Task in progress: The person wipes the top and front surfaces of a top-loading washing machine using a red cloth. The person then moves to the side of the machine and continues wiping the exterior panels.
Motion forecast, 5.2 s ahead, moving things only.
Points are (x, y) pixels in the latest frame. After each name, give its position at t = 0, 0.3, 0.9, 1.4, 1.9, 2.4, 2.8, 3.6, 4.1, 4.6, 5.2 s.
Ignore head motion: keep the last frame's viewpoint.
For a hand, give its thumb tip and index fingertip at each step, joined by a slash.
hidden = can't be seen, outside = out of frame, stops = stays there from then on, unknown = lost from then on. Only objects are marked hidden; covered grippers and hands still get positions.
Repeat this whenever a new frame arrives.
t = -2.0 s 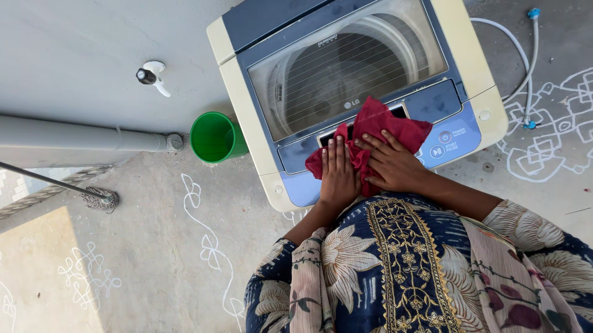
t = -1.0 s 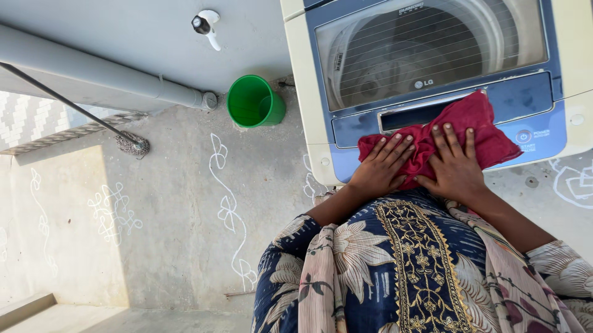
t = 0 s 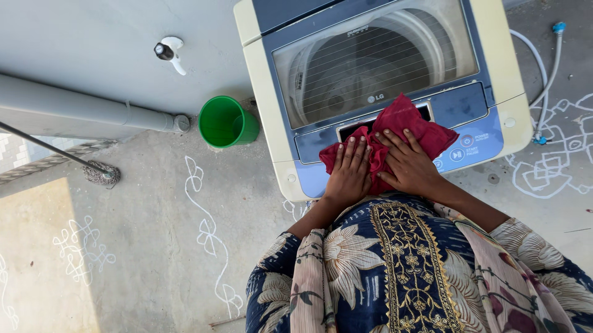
red cloth: (386, 141) (452, 123) (410, 137) (323, 151) (346, 150) (455, 125) (470, 123) (323, 150) (360, 143) (468, 122) (411, 138)
left hand: (371, 175)/(368, 146) (430, 157)/(432, 126) (388, 171)/(393, 143) (307, 186)/(305, 162) (331, 184)/(324, 156) (431, 162)/(436, 132) (444, 161)/(452, 132) (307, 188)/(303, 165) (343, 181)/(342, 155) (442, 159)/(448, 129) (387, 177)/(390, 150)
right hand: (379, 174)/(392, 156) (439, 157)/(458, 142) (398, 169)/(415, 152) (313, 183)/(319, 160) (338, 183)/(346, 162) (438, 159)/(455, 142) (452, 160)/(467, 132) (310, 184)/(313, 154) (347, 176)/(351, 146) (446, 155)/(462, 128) (393, 172)/(402, 148)

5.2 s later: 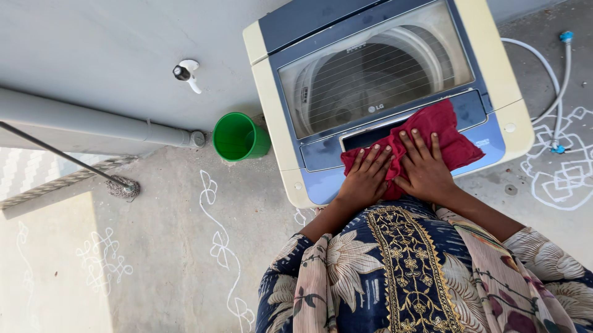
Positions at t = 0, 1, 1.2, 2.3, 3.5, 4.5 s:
red cloth: (410, 145) (296, 72) (290, 56) outside outside (297, 52)
left hand: (388, 183)/(390, 157) (293, 103)/(278, 81) (290, 78)/(271, 60) (325, 7)/outside (358, 4)/outside (294, 61)/(279, 47)
right hand: (394, 178)/(403, 155) (294, 98)/(287, 74) (290, 70)/(279, 46) outside outside (304, 57)/(304, 40)

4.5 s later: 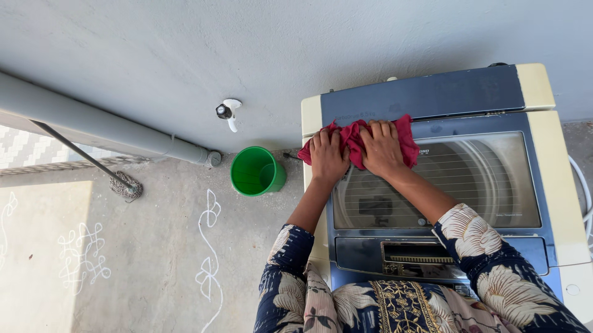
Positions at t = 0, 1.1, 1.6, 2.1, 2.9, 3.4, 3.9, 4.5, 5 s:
red cloth: (355, 140) (412, 136) (336, 163) (335, 226) (334, 232) (338, 244) (412, 291) (536, 308) (569, 296)
left hand: (349, 147)/(337, 129) (380, 147)/(368, 125) (321, 184)/(307, 167) (320, 258)/(310, 239) (323, 242)/(313, 216) (320, 256)/(312, 229) (393, 312)/(385, 280) outside/(496, 302) outside/(523, 304)
right hand: (360, 146)/(365, 130) (428, 130)/(436, 125) (318, 183)/(313, 164) (323, 262)/(313, 242) (332, 258)/(333, 237) (331, 273)/(334, 252) (405, 319)/(407, 297) (513, 332)/(521, 308) (562, 323)/(570, 302)

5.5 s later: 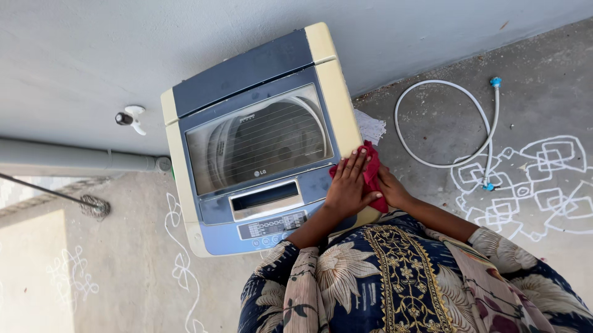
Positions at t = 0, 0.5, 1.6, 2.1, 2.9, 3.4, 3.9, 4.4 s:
red cloth: (368, 172) (353, 125) (345, 113) (343, 106) (351, 103) (383, 168) (355, 181) (357, 181)
left hand: (381, 194)/(365, 157) (369, 134)/(336, 113) (373, 154)/(346, 146) (367, 150)/(348, 133) (383, 161)/(371, 149) (392, 188)/(375, 184) (379, 200)/(357, 211) (384, 202)/(360, 208)
right hand: (372, 178)/(368, 160) (348, 131)/(352, 104) (349, 133)/(335, 115) (363, 126)/(342, 123) (350, 102)/(347, 82) (382, 148)/(367, 142) (390, 197)/(368, 198) (398, 203)/(370, 200)

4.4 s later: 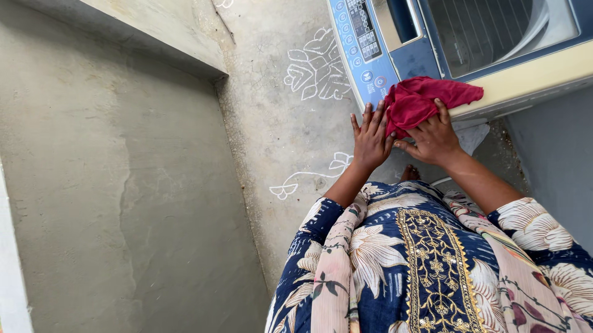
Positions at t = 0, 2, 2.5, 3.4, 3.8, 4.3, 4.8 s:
red cloth: (420, 102) (381, 129) (418, 119) (422, 118) (410, 131) (407, 122) (403, 122)
left hand: (394, 133)/(387, 109) (374, 124)/(373, 123) (392, 131)/(384, 123) (404, 124)/(392, 114) (390, 138)/(385, 133) (393, 137)/(379, 124) (400, 126)/(390, 119)
right hand: (395, 145)/(398, 117) (405, 132)/(405, 125) (399, 142)/(395, 136) unknown

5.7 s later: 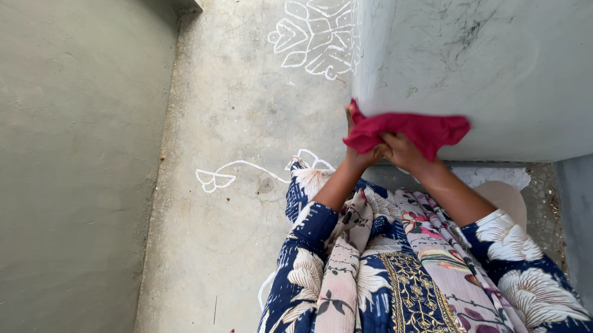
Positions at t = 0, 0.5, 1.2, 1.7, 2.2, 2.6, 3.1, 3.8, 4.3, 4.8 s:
red cloth: (403, 130) (425, 115) (393, 166) (472, 117) outside (534, 122) (496, 142) outside (454, 155) outside
left hand: (391, 144)/(381, 114) (396, 114)/(384, 88) (385, 159)/(382, 157) (461, 144)/(439, 109) unknown
right hand: (378, 146)/(378, 134) (373, 128)/(376, 107) (387, 170)/(383, 157) (440, 131)/(444, 112) (557, 63)/(582, 29) (483, 128)/(494, 111) (467, 142)/(487, 121) (505, 105)/(542, 70) (426, 169)/(439, 149) (521, 76)/(550, 39)

